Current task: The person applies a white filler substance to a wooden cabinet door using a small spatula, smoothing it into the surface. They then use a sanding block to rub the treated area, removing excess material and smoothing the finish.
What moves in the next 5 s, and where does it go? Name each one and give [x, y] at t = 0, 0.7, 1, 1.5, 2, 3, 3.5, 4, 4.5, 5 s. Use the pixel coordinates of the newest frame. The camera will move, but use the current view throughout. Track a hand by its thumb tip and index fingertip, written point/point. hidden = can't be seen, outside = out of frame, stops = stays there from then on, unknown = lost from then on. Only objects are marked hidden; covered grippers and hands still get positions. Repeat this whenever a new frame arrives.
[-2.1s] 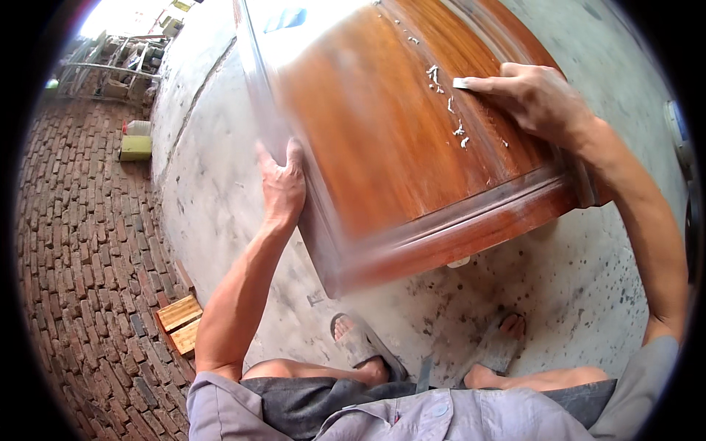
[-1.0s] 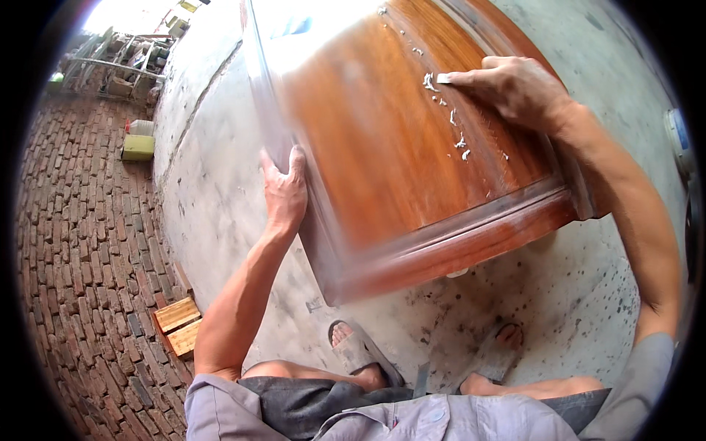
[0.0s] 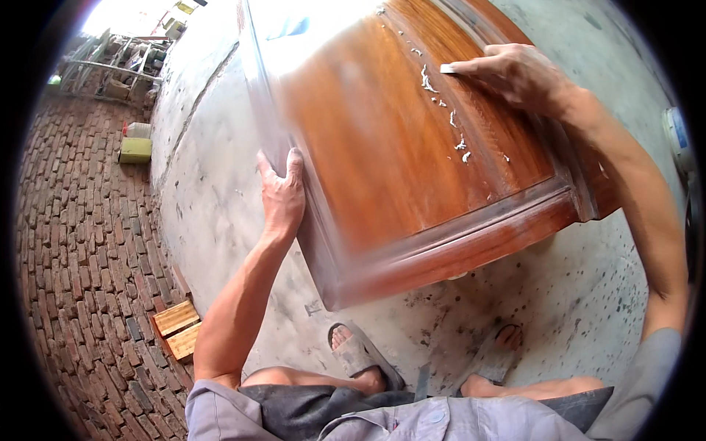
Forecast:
small metal spatula: [448, 68] [443, 61] [440, 57] [431, 53] [415, 47] [413, 40] [409, 38] [428, 31] [405, 32] [405, 24]
right hand: [478, 73]/[449, 68] [471, 64]/[441, 60] [466, 61]/[438, 56] [465, 54]/[434, 50] [454, 49]/[426, 47] [447, 41]/[415, 37] [441, 36]/[415, 34] [449, 33]/[420, 30] [437, 32]/[408, 29] [431, 27]/[405, 22]

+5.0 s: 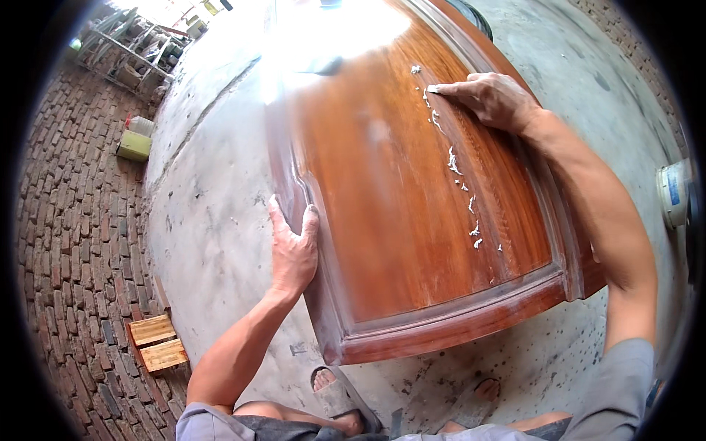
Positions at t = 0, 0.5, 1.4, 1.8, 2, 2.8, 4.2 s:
small metal spatula: [434, 88] [442, 88] [441, 98] [445, 104] [447, 104] [528, 101] [545, 115]
light blue sanding pad: [322, 65] [322, 65] [322, 65] [322, 65] [322, 65] [322, 65] [326, 49]
left hand: [311, 209]/[272, 197] [314, 211]/[269, 200] [312, 211]/[271, 199] [312, 209]/[270, 198] [312, 209]/[273, 197] [315, 202]/[270, 189] [327, 74]/[345, 45]
right hand: [458, 95]/[434, 86] [461, 93]/[437, 85] [469, 102]/[442, 97] [477, 108]/[444, 103] [480, 108]/[448, 102] [542, 125]/[544, 93] [546, 125]/[553, 113]

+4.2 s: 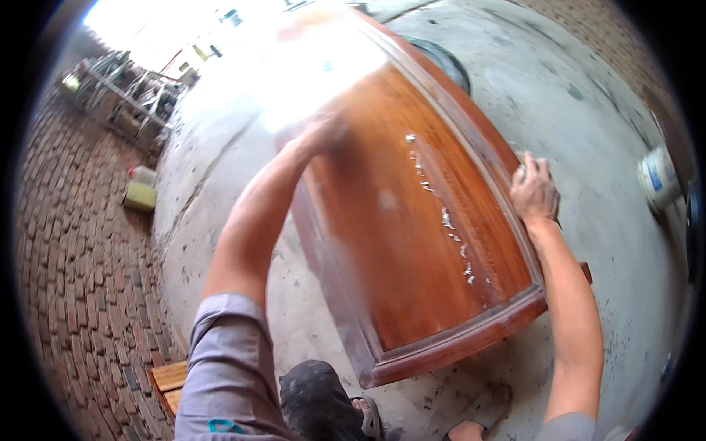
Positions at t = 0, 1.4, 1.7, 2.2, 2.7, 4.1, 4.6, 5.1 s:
light blue sanding pad: [331, 119] [461, 260] [470, 300] [455, 231] [473, 316] [436, 197] [445, 244] [423, 159]
left hand: [332, 140]/[345, 109] [447, 271]/[462, 247] [448, 284]/[465, 258] [453, 283]/[463, 247] [453, 308]/[475, 280] [426, 232]/[440, 205] [431, 243]/[446, 218] [414, 187]/[425, 165]

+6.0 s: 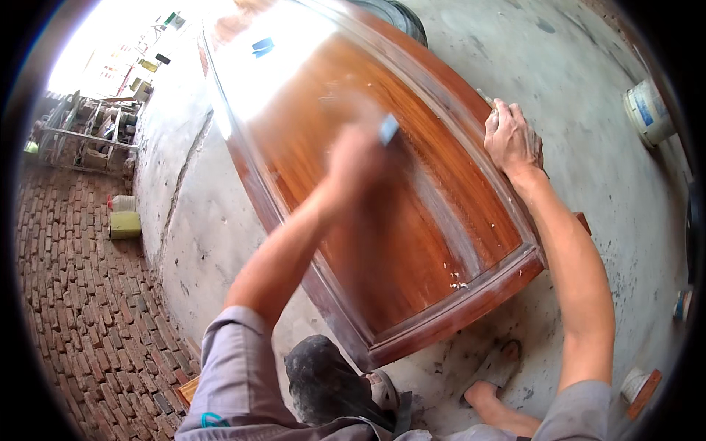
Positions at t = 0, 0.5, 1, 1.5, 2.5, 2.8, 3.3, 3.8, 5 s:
small metal spatula: [489, 100] [484, 103] [485, 101] [485, 102] [488, 104] [487, 101] [484, 102] [483, 95] [473, 92]
light blue sanding pad: [383, 128] [412, 204] [380, 142] [453, 286] [445, 245] [438, 235] [451, 291] [396, 177] [360, 246]
left hand: [384, 178]/[396, 151] [387, 194]/[399, 165] [384, 183]/[395, 156] [427, 263]/[448, 240] [438, 249]/[466, 229] [425, 249]/[453, 226] [427, 279]/[453, 254] [415, 243]/[431, 212] [354, 254]/[368, 229]
right hand: [493, 115]/[495, 104] [492, 114]/[494, 106] [493, 114]/[496, 105] [491, 109]/[492, 111] [492, 107]/[493, 115] [490, 108]/[491, 114] [493, 108]/[494, 115] [488, 108]/[490, 111] [491, 123]/[482, 97]

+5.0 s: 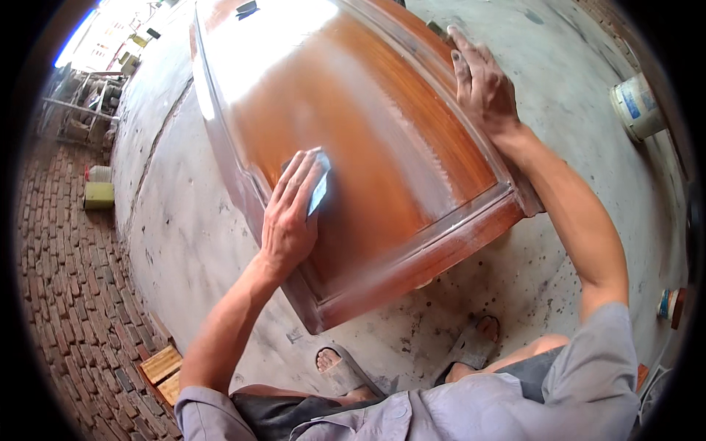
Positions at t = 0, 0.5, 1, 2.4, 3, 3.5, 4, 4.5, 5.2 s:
small metal spatula: [440, 32] [430, 157] [423, 155] [416, 154] [417, 156] [398, 130] [357, 97] [372, 97] [372, 101]
light blue sanding pad: [314, 182] [316, 178] [314, 177] [316, 180] [317, 181] [323, 181] [328, 183] stops
left hand: [308, 193]/[323, 161] [311, 187]/[320, 163] [311, 186]/[322, 166] [312, 189]/[320, 164] [313, 191]/[319, 164] [316, 197]/[322, 165] [322, 201]/[324, 166] stops
right hand: [459, 61]/[450, 37] [459, 174]/[439, 157] [460, 172]/[433, 154] [456, 170]/[424, 155] [455, 170]/[425, 153] [439, 146]/[406, 130] [393, 110]/[366, 98] [407, 111]/[379, 98] [402, 113]/[377, 103]

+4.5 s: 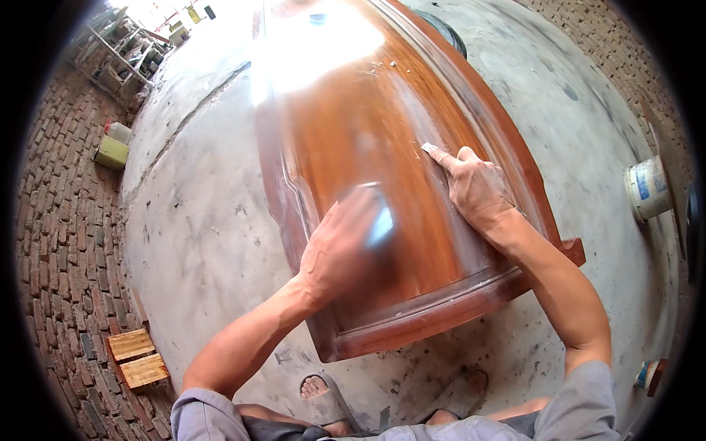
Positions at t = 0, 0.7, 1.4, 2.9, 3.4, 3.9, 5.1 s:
small metal spatula: [428, 148] [426, 151] [416, 134] [408, 97] [426, 135] [401, 96] [431, 136]
right hand: [457, 169]/[434, 150] [451, 170]/[430, 154] [444, 149]/[423, 135] [424, 106]/[408, 97] [454, 152]/[431, 136] [418, 104]/[404, 95] [458, 148]/[435, 136]

